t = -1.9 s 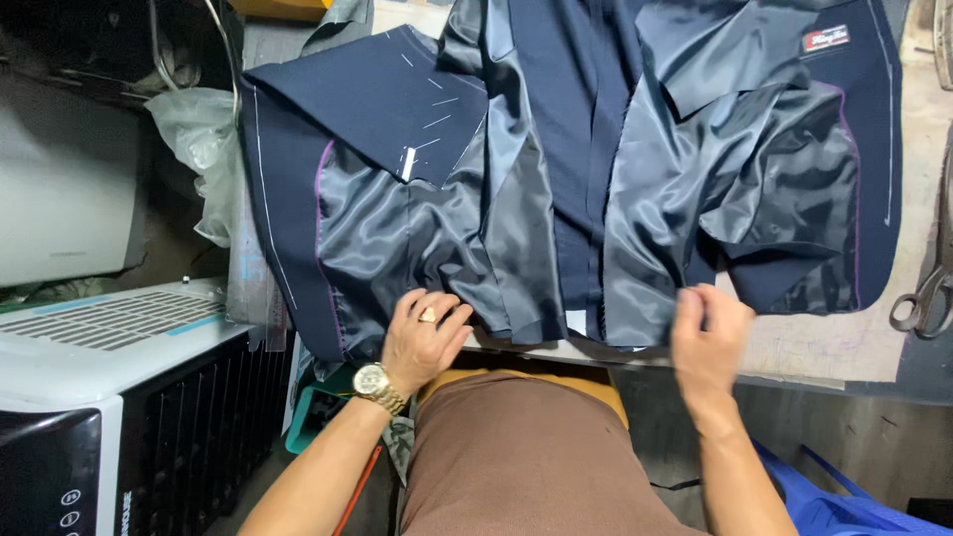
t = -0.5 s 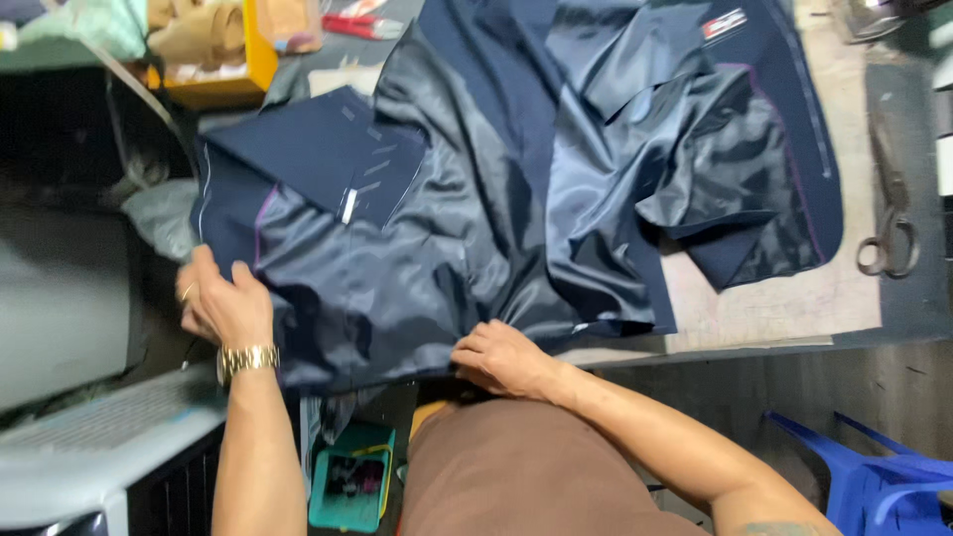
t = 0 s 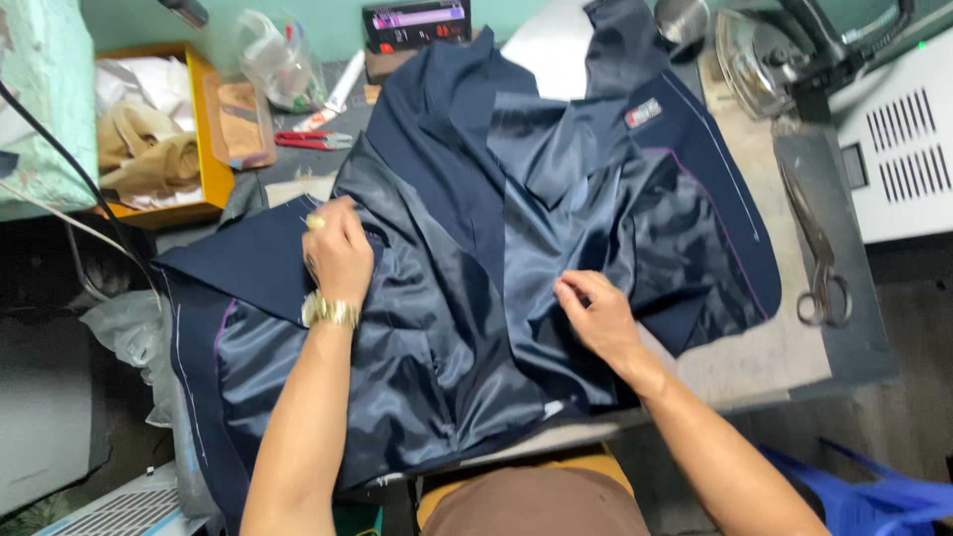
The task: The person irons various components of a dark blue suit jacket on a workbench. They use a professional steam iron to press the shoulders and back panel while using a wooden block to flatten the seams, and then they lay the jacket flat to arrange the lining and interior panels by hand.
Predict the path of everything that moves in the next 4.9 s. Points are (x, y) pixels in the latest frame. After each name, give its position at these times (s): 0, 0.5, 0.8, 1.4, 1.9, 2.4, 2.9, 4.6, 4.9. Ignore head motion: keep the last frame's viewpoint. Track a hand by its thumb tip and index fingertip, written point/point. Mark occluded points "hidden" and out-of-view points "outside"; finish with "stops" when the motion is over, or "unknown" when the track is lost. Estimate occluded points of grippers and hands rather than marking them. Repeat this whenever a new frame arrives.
dark blue suit jacket with satin lining: (476, 275) (481, 237) (486, 237) (480, 241) (462, 226) (469, 235) (471, 231) (451, 230) (498, 258)
left hand: (346, 208)/(353, 201) (402, 184)/(394, 190) (433, 200)/(420, 189) (474, 207)/(455, 153) (365, 121)/(348, 107) (382, 180)/(361, 163) (335, 145)/(329, 161) (260, 338)/(239, 322) (240, 304)/(210, 297)
right hand: (557, 286)/(557, 278) (553, 69)/(560, 59) (517, 92)/(527, 82) (543, 89)/(565, 89) (563, 78)/(569, 59) (664, 189)/(691, 183) (669, 112)/(696, 88) (824, 267)/(834, 284) (744, 172)/(760, 179)

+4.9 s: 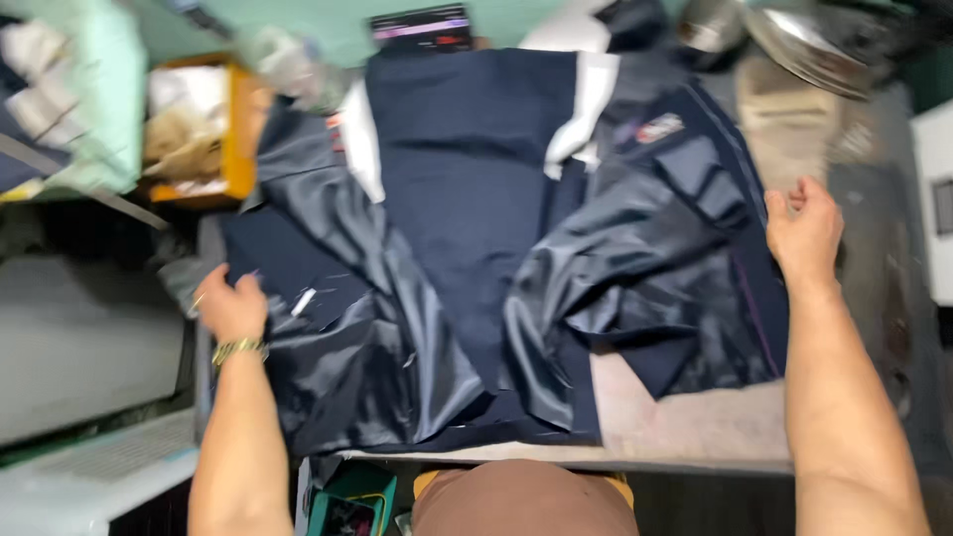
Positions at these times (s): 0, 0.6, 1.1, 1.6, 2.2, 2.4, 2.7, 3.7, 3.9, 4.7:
dark blue suit jacket with satin lining: (474, 261) (476, 248) (494, 250) (470, 237) (482, 224) (469, 222) (473, 230) (487, 231) (479, 228) (473, 210)
left hand: (246, 275)/(223, 265) (277, 247)/(245, 254) (254, 221)/(248, 196) (353, 195)/(344, 202) (358, 190)/(339, 181) (414, 204)/(416, 187) (437, 219)/(448, 190) (453, 224)/(453, 194) (378, 165)/(358, 156) (438, 201)/(438, 175)
right hand: (773, 194)/(793, 203) (788, 260)/(813, 277) (803, 244)/(812, 245) (782, 203)/(829, 177) (600, 155)/(608, 130) (526, 179)/(530, 152) (490, 193)/(494, 164) (532, 245)/(537, 239) (595, 181)/(608, 157) (525, 191)/(534, 185)

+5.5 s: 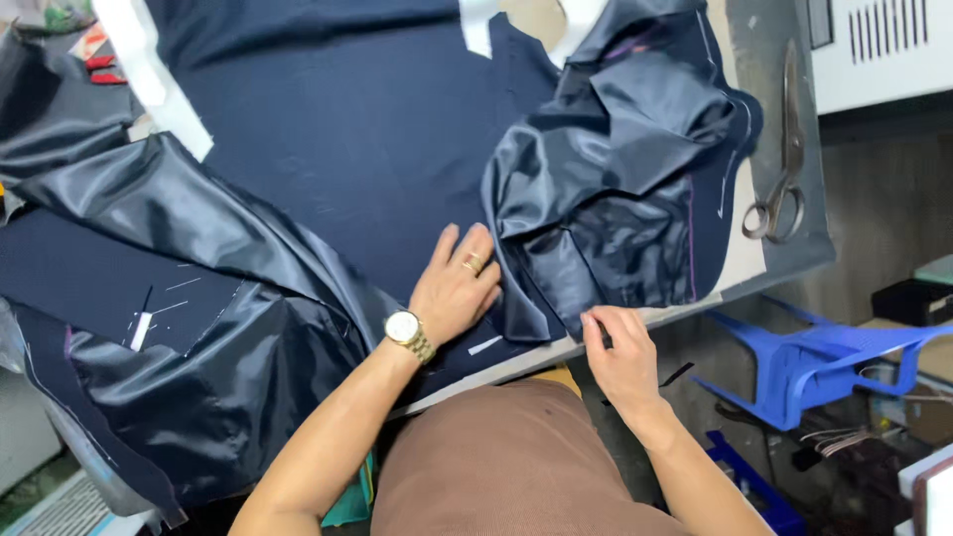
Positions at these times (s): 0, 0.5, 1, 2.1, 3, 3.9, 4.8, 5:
dark blue suit jacket with satin lining: (380, 156) (380, 166) (383, 172) (409, 193) (369, 234) (383, 232) (384, 215) (382, 218)
left hand: (499, 287)/(496, 263) (509, 321)/(498, 313) (566, 363)/(565, 354) (414, 410)/(413, 398) (295, 469)/(323, 440) (373, 425)/(376, 413) (411, 403)/(412, 393) (426, 400)/(430, 385)
right hand: (584, 318)/(587, 313) (591, 334)/(602, 323) (647, 303)/(662, 297) (560, 339)/(557, 325) (373, 377)/(369, 371) (479, 394)/(474, 383) (468, 397)/(456, 384) (462, 395)/(446, 385)

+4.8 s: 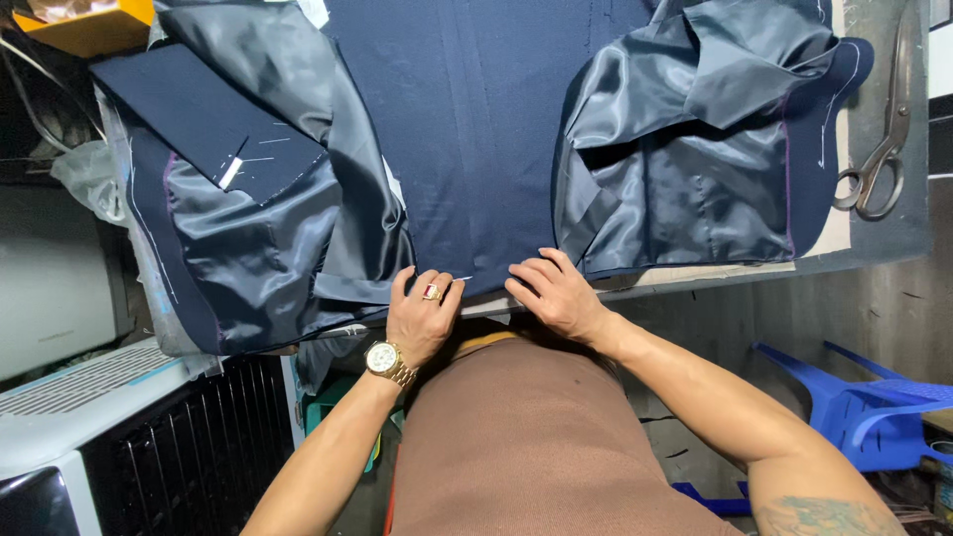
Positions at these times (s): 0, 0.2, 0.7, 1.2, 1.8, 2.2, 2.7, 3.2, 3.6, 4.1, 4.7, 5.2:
dark blue suit jacket with satin lining: (469, 97) (467, 99) (471, 100) (472, 99) (469, 92) (469, 79) (453, 58) (455, 53) (450, 32) (460, 69) (456, 78) (463, 69)
left hand: (456, 290)/(459, 282) (472, 288)/(478, 275) (491, 302)/(486, 284) (487, 304)/(476, 307) (458, 203)/(440, 172) (414, 94)/(389, 64) outside (383, 18)/outside (224, 41)/(224, 13) (166, 158)/(151, 162) (138, 124)/(149, 126) (124, 146)/(133, 157)
right hand: (515, 291)/(504, 278) (509, 288)/(495, 276) (508, 298)/(490, 279) (514, 304)/(504, 294) (505, 215)/(510, 189) (515, 87)/(525, 64) outside outside outside (836, 16)/(868, 7) outside (810, 10)/(824, 42)

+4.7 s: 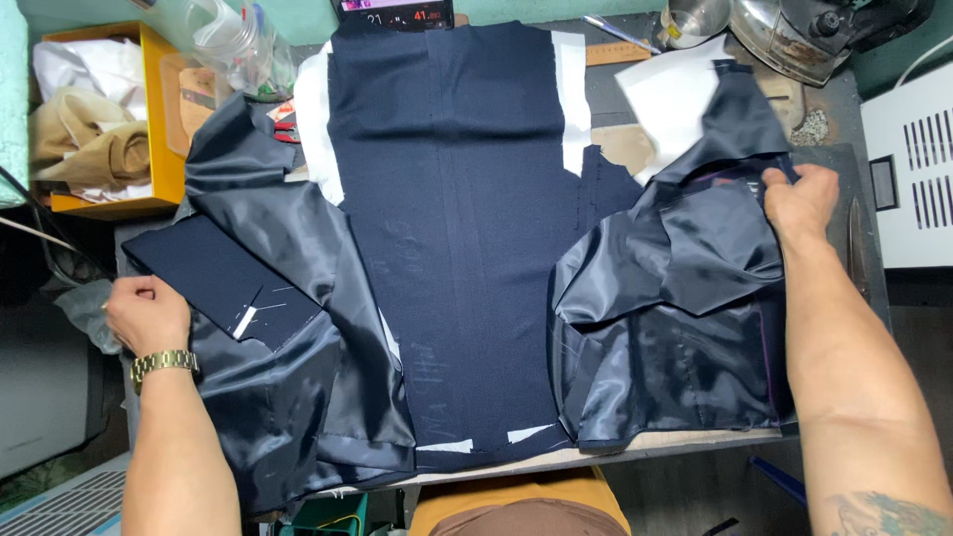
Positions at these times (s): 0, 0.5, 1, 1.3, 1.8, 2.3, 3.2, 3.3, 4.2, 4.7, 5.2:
left hand: (150, 285)/(160, 285) (133, 313)/(140, 322) (158, 242)/(129, 246) (133, 304)/(147, 267) (227, 238)/(211, 212) (192, 282)/(185, 255) (255, 256)/(268, 239) (297, 244)/(302, 226) (136, 293)/(109, 261) (144, 310)/(130, 311) (219, 258)/(234, 239)
right hand: (767, 171)/(791, 171) (767, 201)/(781, 231) (764, 184)/(787, 186) (763, 187)/(784, 188) (768, 186)/(788, 190) (762, 184)/(761, 183) (773, 199)/(778, 223) (772, 194)/(786, 215) (360, 244)/(347, 234) (339, 250)/(324, 239) (345, 253)/(329, 234)

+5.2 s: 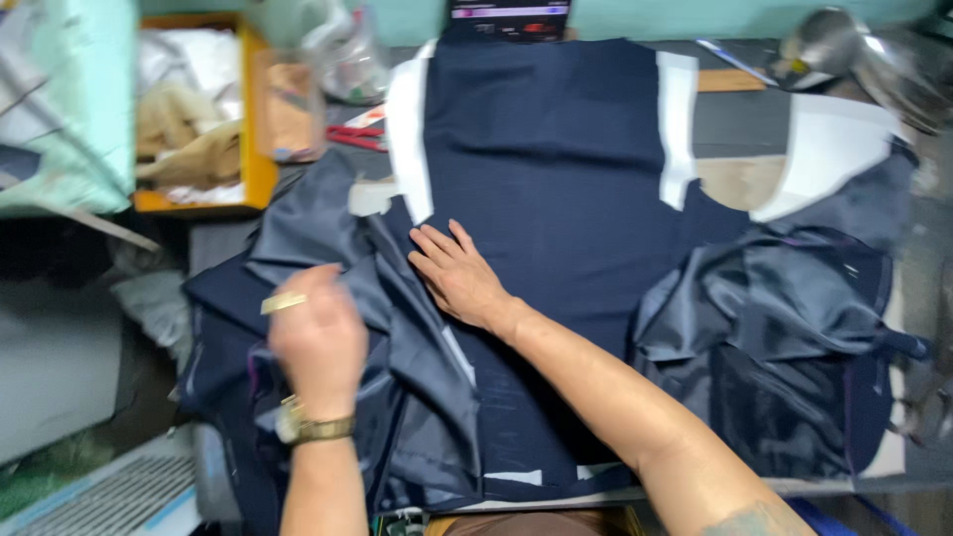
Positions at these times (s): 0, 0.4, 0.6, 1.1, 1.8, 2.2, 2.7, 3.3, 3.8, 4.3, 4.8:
dark blue suit jacket with satin lining: (548, 268) (539, 253) (547, 246) (547, 262) (543, 256) (544, 254) (547, 263) (550, 269) (528, 261) (532, 252) (535, 252)
left hand: (321, 286)/(338, 267) (457, 201)/(455, 173) (494, 219)/(487, 193) (630, 267)/(655, 242) (645, 263)/(658, 249) (641, 431)/(640, 425) (662, 236)/(681, 214) (696, 268)/(708, 238) (666, 274)/(707, 250) (704, 244)/(708, 202) (692, 217)/(696, 179)
right hand: (426, 275)/(411, 255) (613, 186)/(619, 171) (615, 248)/(622, 237) (639, 357)/(658, 337) (719, 350)/(747, 335) (627, 374)/(642, 346) (666, 391)/(688, 373) (893, 363)/(923, 357) (872, 253)/(887, 256) (880, 203)/(881, 215) (867, 272)/(875, 289)

